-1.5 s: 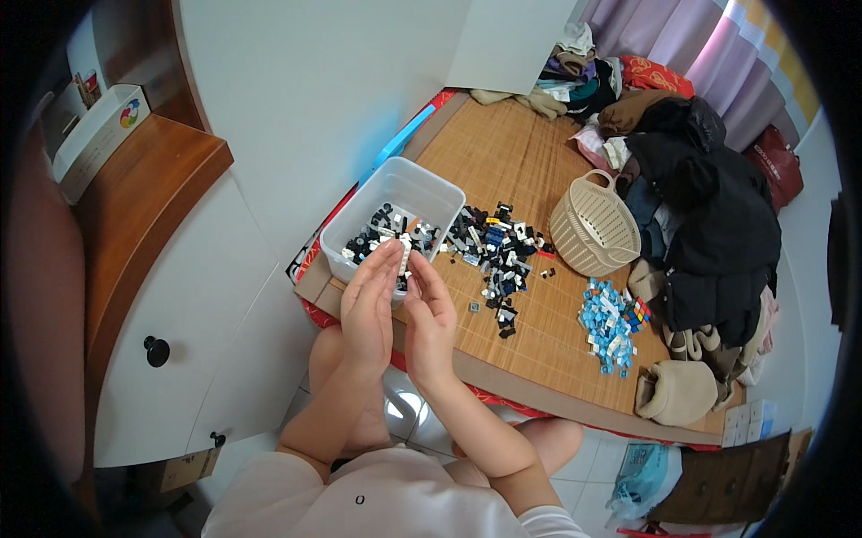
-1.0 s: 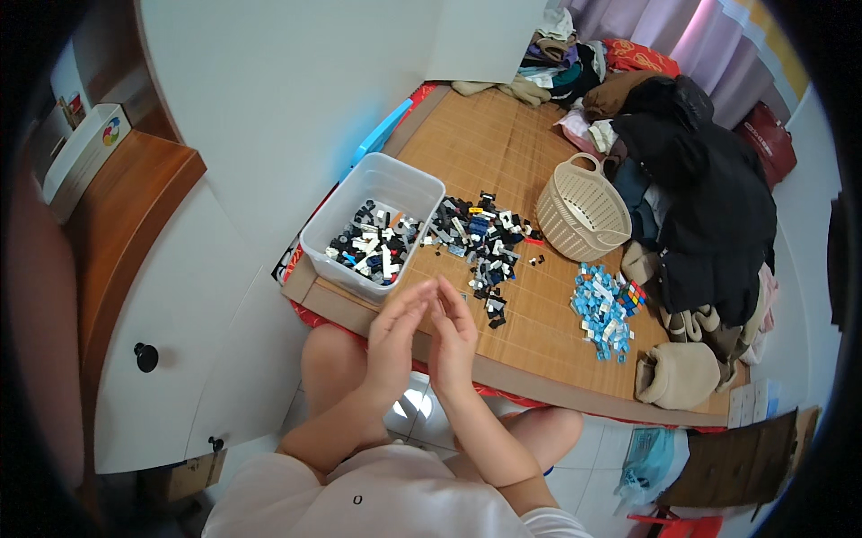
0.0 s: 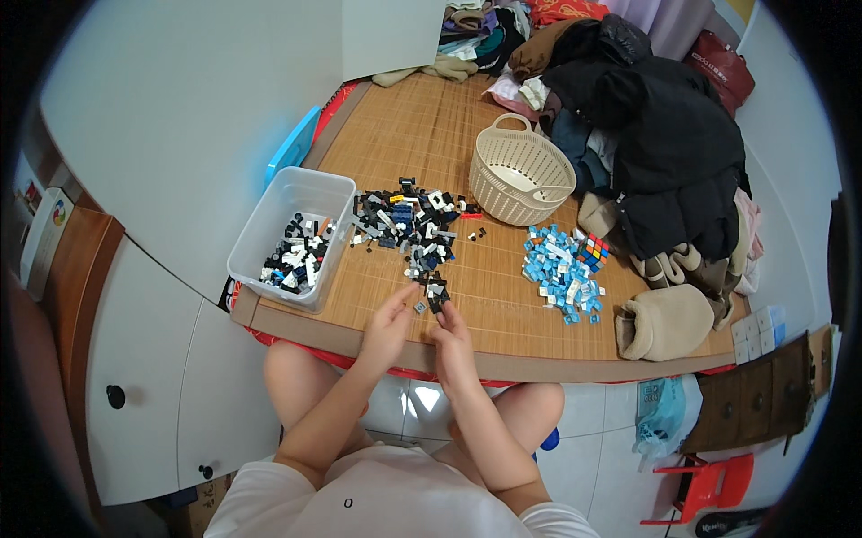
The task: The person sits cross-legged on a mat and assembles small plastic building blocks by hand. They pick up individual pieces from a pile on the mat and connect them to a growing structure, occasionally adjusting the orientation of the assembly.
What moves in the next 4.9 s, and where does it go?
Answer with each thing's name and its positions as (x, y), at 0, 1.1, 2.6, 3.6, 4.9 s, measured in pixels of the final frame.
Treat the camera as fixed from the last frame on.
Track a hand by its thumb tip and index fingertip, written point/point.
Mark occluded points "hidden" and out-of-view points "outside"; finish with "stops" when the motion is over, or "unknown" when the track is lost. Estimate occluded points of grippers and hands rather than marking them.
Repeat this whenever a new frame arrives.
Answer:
left hand: (407, 311)/(411, 287) (420, 313)/(421, 293) (404, 318)/(409, 296) (262, 288)/(267, 256) (421, 317)/(418, 301)
right hand: (433, 328)/(446, 303) (416, 330)/(434, 297) (416, 333)/(428, 301) (297, 299)/(302, 253) (446, 309)/(448, 283)

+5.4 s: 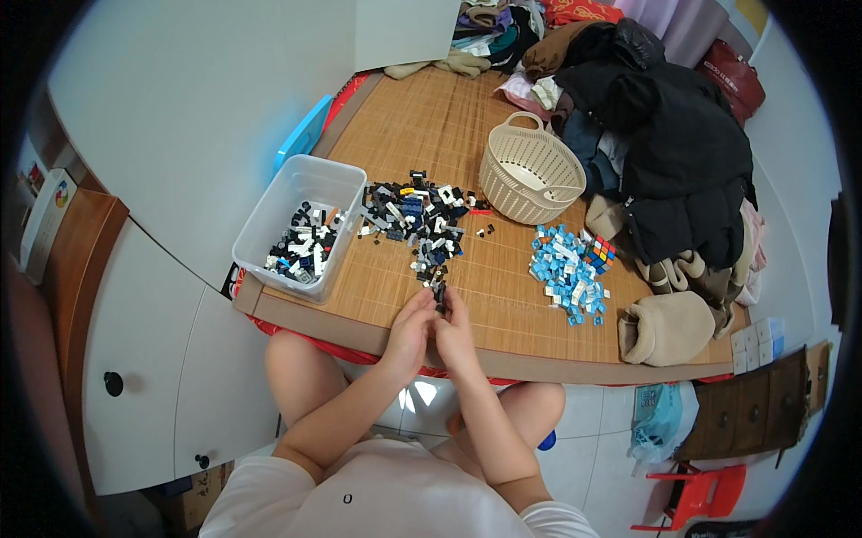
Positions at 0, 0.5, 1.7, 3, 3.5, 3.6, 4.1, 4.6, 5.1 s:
handful of black and white building blocks: (440, 297) (439, 302) (418, 300) hidden hidden hidden hidden hidden hidden
left hand: (432, 310)/(430, 290) (434, 313)/(435, 293) (407, 312)/(412, 289) (295, 290)/(298, 254) (406, 309)/(407, 284) (413, 311)/(413, 288) (424, 310)/(424, 289) (432, 310)/(434, 290) (431, 309)/(433, 291)
right hand: (436, 317)/(445, 290) (434, 322)/(446, 291) (427, 315)/(435, 285) (335, 284)/(338, 250) (453, 326)/(469, 300) (461, 327)/(479, 300) (436, 312)/(453, 285) (435, 311)/(445, 284) (435, 308)/(444, 286)

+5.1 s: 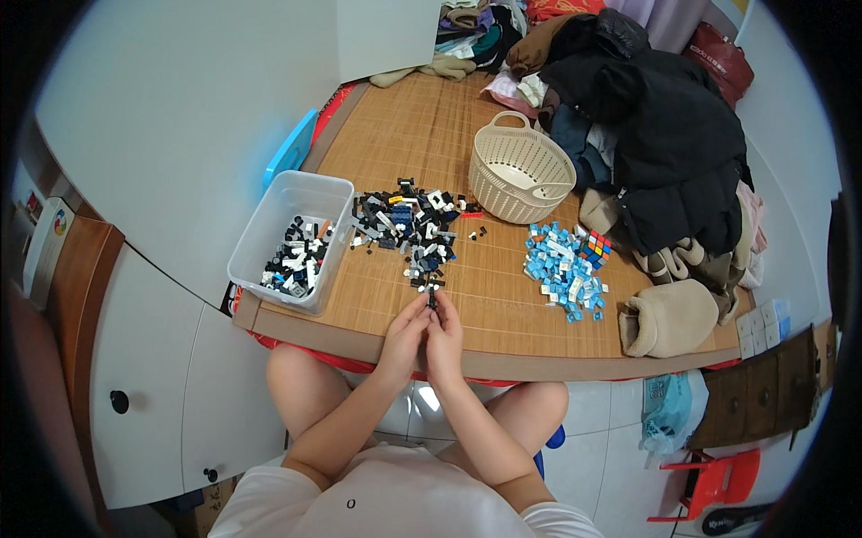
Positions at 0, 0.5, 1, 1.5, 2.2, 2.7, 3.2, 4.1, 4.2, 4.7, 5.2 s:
handful of black and white building blocks: (432, 299) (428, 297) (404, 289) (314, 271) hidden hidden hidden hidden hidden hidden hidden
left hand: (426, 315)/(428, 297) (420, 321)/(423, 298) (398, 320)/(400, 290) (316, 309)/(310, 272) (294, 312)/(283, 279) (382, 311)/(379, 280) (409, 309)/(408, 291) (417, 300)/(422, 288) (415, 300)/(421, 288) (425, 303)/(432, 288) (425, 311)/(427, 296)
right hand: (430, 313)/(439, 291) (431, 319)/(439, 291) (413, 312)/(418, 281) (326, 298)/(326, 257) (310, 302)/(314, 259) (409, 332)/(422, 300) (425, 324)/(444, 296) (422, 309)/(433, 285) stops

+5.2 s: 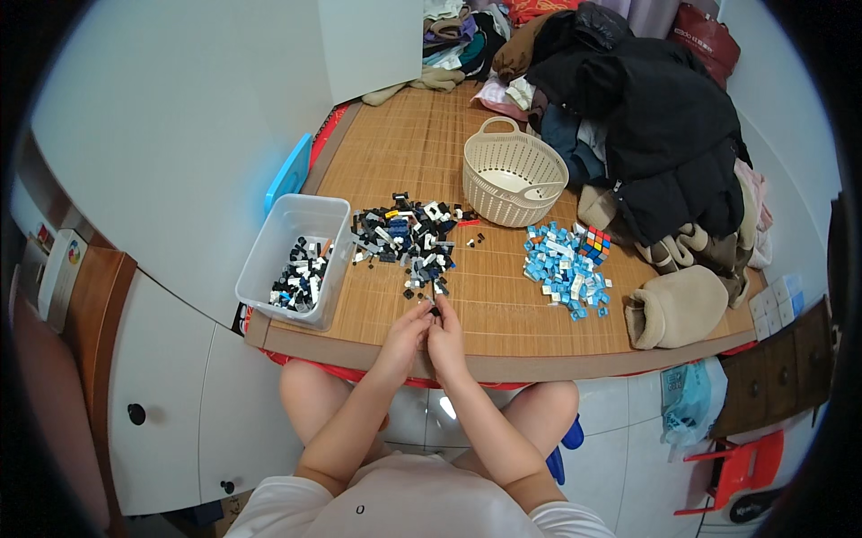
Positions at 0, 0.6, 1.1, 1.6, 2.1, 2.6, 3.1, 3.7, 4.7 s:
handful of small dark building blocks: (435, 309) (432, 312) (426, 317) (383, 299) (298, 283) hidden hidden hidden hidden
left hand: (427, 320)/(430, 305) (425, 316)/(426, 299) (417, 325)/(419, 305) (371, 311)/(374, 286) (293, 296)/(294, 269) (283, 305)/(279, 274) (386, 310)/(386, 284) (414, 304)/(414, 284) (421, 306)/(424, 291)
right hand: (429, 323)/(436, 298) (427, 320)/(433, 297) (427, 328)/(435, 301) (392, 317)/(397, 281) (312, 305)/(312, 264) (318, 308)/(320, 265) (430, 317)/(441, 290) (421, 315)/(430, 288) (425, 313)/(435, 288)

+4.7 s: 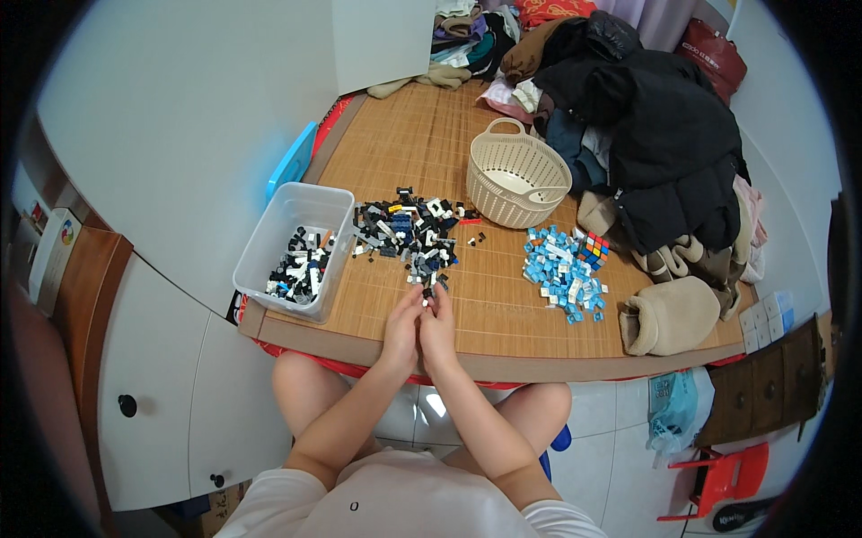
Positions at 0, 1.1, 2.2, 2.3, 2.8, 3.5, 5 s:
handful of black and white building blocks: (427, 295) (376, 283) (296, 281) hidden hidden hidden hidden
handful of black and gray building blocks: hidden hidden hidden hidden (420, 277) (427, 280) (427, 308)
left hand: (420, 302)/(422, 288) (366, 307)/(368, 274) (291, 304)/(288, 269) (306, 305)/(302, 269) (407, 306)/(404, 280) (416, 295)/(409, 275) (423, 314)/(424, 297)
right hand: (423, 309)/(434, 285) (382, 306)/(388, 270) (309, 304)/(311, 262) (319, 305)/(321, 262) (435, 314)/(447, 285) (429, 300)/(440, 271) (426, 319)/(441, 295)

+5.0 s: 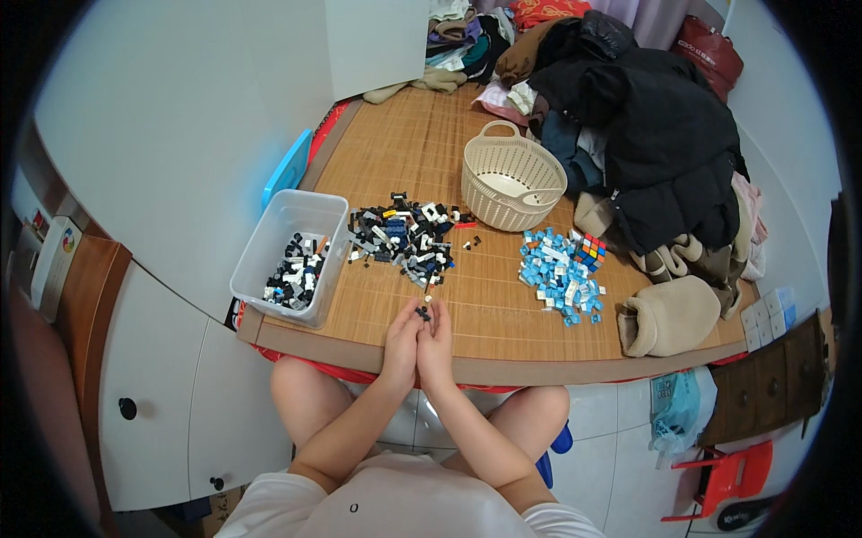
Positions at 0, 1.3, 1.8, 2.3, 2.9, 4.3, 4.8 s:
handful of black and gray building blocks: (423, 312) (373, 300) (299, 288) hidden hidden hidden hidden
left hand: (418, 318)/(419, 301) (361, 317)/(367, 289) (285, 307)/(290, 277) (275, 310)/(275, 278) (379, 310)/(383, 286) (406, 317)/(406, 294) (412, 316)/(415, 299)
right hand: (422, 323)/(436, 300) (377, 323)/(391, 285) (303, 306)/(314, 266) (297, 313)/(308, 264) (420, 323)/(434, 292) (435, 327)/(445, 294) (424, 327)/(436, 296)

